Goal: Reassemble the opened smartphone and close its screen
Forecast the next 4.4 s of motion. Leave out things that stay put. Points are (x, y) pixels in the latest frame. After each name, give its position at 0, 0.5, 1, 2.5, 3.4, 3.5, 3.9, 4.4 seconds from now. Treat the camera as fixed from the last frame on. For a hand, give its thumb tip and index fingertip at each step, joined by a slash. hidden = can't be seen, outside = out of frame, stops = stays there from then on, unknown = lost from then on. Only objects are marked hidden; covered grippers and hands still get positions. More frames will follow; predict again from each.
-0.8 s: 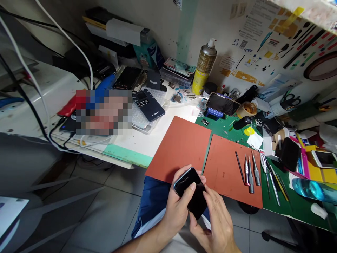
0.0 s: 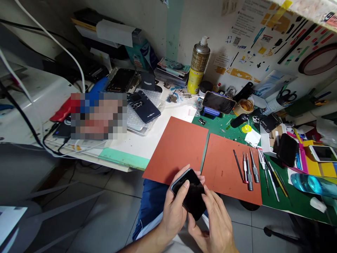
black smartphone: (190, 195) (191, 195) (193, 196) (196, 195) (199, 194) (199, 194) (200, 195) (203, 196)
left hand: (187, 181)/(188, 169) (187, 180)/(189, 169) (188, 182)/(193, 170) (196, 187)/(200, 173) (197, 179)/(197, 168) stops
right hand: (195, 211)/(203, 194) (196, 212)/(203, 195) (198, 212)/(203, 195) (199, 211)/(205, 193) (201, 211)/(205, 192) (201, 211)/(206, 191) (204, 213)/(207, 193) (206, 213)/(208, 195)

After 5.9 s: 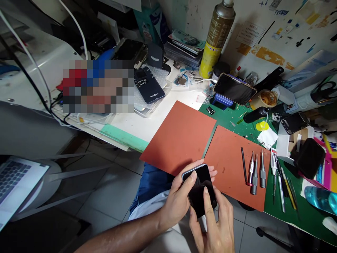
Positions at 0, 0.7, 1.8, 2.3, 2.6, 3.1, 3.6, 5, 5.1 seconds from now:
left hand: (195, 172)/(202, 162) (194, 171)/(203, 161) (198, 170)/(203, 161) (198, 170)/(203, 163) (197, 171)/(202, 165) (199, 173)/(202, 167) (199, 171)/(202, 166) (201, 176)/(205, 170) (202, 175)/(205, 169)
right hand: (197, 207)/(204, 189) (195, 207)/(208, 190) (198, 214)/(205, 197) (196, 218)/(205, 199) (196, 217)/(204, 201) (196, 219)/(203, 201) (195, 218)/(205, 203) (197, 222)/(202, 206) (197, 223)/(202, 206)

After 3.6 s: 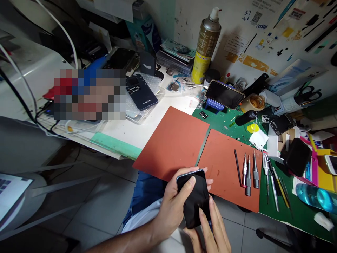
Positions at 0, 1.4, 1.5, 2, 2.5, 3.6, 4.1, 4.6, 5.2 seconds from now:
black smartphone: (194, 198) (196, 202) (196, 202) (199, 194) (199, 196) (187, 190) (186, 189) (193, 193) (197, 191)
left hand: (193, 176)/(196, 171) (195, 181)/(199, 174) (196, 180)/(199, 174) (193, 167)/(198, 163) (188, 164)/(197, 162) (179, 176)/(175, 159) (175, 172)/(174, 158) (179, 171)/(177, 156) (183, 173)/(183, 156)
right hand: (191, 225)/(200, 209) (193, 230)/(198, 212) (193, 230)/(198, 212) (195, 231)/(212, 196) (192, 232)/(214, 196) (189, 240)/(193, 226) (191, 241)/(194, 223) (214, 231)/(212, 208) (215, 218)/(213, 238)

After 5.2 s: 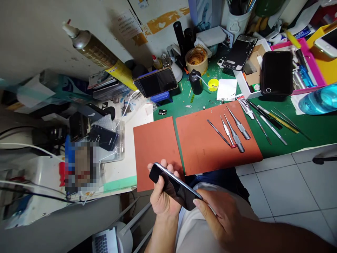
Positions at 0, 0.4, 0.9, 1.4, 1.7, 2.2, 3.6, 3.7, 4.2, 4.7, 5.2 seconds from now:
black smartphone: (175, 187) (180, 179) (179, 180) (185, 183) (190, 182) (191, 184) (187, 189) (188, 185) (179, 172) stops
left hand: (163, 177)/(149, 167) (182, 180)/(173, 164) (185, 178)/(177, 172) (199, 184)/(187, 173) (200, 187)/(192, 170) (198, 186)/(195, 172) (190, 197)/(195, 181) (188, 193)/(194, 178) (180, 174)/(187, 172) (182, 175)/(191, 175) (180, 172)/(188, 174)
right hand: (199, 200)/(204, 216) (201, 196)/(199, 206) (201, 197)/(196, 204) (192, 180)/(191, 183) (195, 173)/(199, 185) (194, 162)/(194, 172) (199, 176)/(196, 179) (200, 174)/(196, 176) (192, 168)/(183, 169) (186, 174)/(188, 175) (184, 172)/(182, 171)

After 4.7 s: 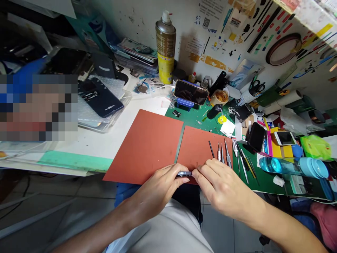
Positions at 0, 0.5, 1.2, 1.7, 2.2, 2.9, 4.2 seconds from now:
black smartphone: (186, 175) (185, 173) (184, 170) (193, 166) (194, 165) (191, 164) (190, 166)
left hand: (184, 176)/(191, 180) (184, 173)/(189, 177) (185, 168)/(186, 168) (187, 160)/(193, 152) (188, 161)/(195, 157) (187, 161)/(191, 162) (181, 158)/(176, 156)
right hand: (200, 175)/(195, 177) (196, 173)/(190, 172) (193, 172)/(188, 175) (201, 166)/(201, 173) (207, 170)/(201, 173) (198, 168)/(198, 177) (205, 174)/(201, 176)

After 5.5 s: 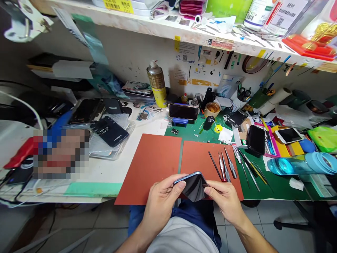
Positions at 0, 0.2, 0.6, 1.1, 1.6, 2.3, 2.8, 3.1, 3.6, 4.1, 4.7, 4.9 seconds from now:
black smartphone: (192, 187) (190, 188) (187, 190) (189, 192) (177, 179) (176, 186) (171, 184) (170, 183) (168, 190) (167, 192) (172, 195) (174, 197)
left hand: (185, 181)/(189, 178) (185, 185)/(189, 177) (184, 189)/(186, 191) (184, 196)/(186, 192) (176, 175)/(178, 175) (171, 180)/(176, 180) (172, 176)/(172, 173) (172, 176)/(171, 172) (146, 163)/(169, 157) (153, 163)/(169, 161) (156, 164)/(175, 164) (156, 165)/(176, 165)
right hand: (204, 186)/(197, 192) (203, 188)/(198, 195) (195, 197)/(195, 184) (199, 185)/(197, 192) (188, 191)/(189, 186) (186, 196)/(180, 204) (184, 202)/(181, 216) (182, 202)/(180, 214) (179, 204)/(174, 216) (177, 205)/(172, 217) (182, 210)/(175, 218) (183, 212)/(178, 220)

